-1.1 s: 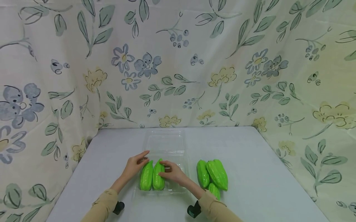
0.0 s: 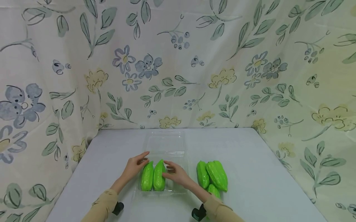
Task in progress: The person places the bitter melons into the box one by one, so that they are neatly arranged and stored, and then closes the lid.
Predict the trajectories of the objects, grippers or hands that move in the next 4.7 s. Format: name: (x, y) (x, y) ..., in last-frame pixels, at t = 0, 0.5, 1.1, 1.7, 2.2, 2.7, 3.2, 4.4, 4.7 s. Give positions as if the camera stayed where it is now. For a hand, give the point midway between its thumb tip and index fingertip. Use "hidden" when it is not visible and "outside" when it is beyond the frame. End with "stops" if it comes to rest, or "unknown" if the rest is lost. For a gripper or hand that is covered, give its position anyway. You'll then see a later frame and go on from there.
right hand: (162, 169) (165, 168) (172, 166) (186, 163) (198, 157) (213, 150) (222, 151) (218, 165) (217, 166)

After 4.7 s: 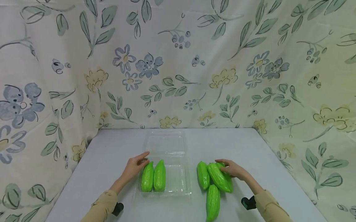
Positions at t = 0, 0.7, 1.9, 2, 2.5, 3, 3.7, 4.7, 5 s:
plump green bitter melon: (225, 175) (225, 175) (228, 177) (228, 176) (231, 174) (229, 169) (225, 164) (213, 160) (207, 162)
right hand: (218, 167) (223, 167) (226, 166) (226, 166) (229, 163) (229, 158) (229, 153) (218, 151) (212, 152)

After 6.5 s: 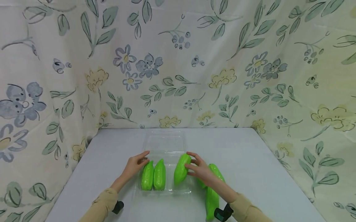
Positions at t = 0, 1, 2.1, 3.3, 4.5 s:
plump green bitter melon: (182, 169) (173, 174) (170, 174) stops
right hand: (185, 159) (174, 166) (170, 166) stops

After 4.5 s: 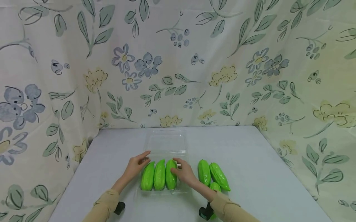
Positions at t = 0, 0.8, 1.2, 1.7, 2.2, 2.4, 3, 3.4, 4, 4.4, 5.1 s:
right hand: (171, 165) (172, 165) (177, 165) (186, 162) (197, 158) (202, 156) (214, 154) (214, 159) (212, 167) (212, 170) (215, 169)

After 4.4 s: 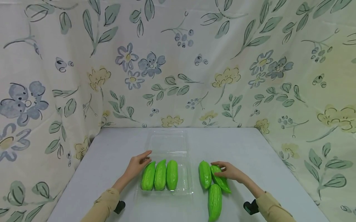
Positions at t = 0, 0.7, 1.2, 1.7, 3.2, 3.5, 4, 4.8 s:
ridged green bitter melon: (220, 178) (222, 178) (222, 178) (222, 178) (219, 164) (217, 163) (214, 160) (203, 160)
right hand: (213, 171) (216, 171) (217, 170) (218, 170) (222, 155) (221, 153) (219, 151) (209, 151)

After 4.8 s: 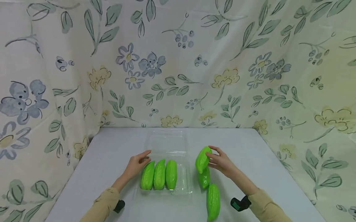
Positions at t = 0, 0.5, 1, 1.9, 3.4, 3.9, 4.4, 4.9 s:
ridged green bitter melon: (203, 160) (195, 163) (188, 166) (184, 171) (181, 174) stops
right hand: (208, 151) (199, 154) (193, 157) (184, 162) (179, 166) (181, 167) (182, 165) (186, 161)

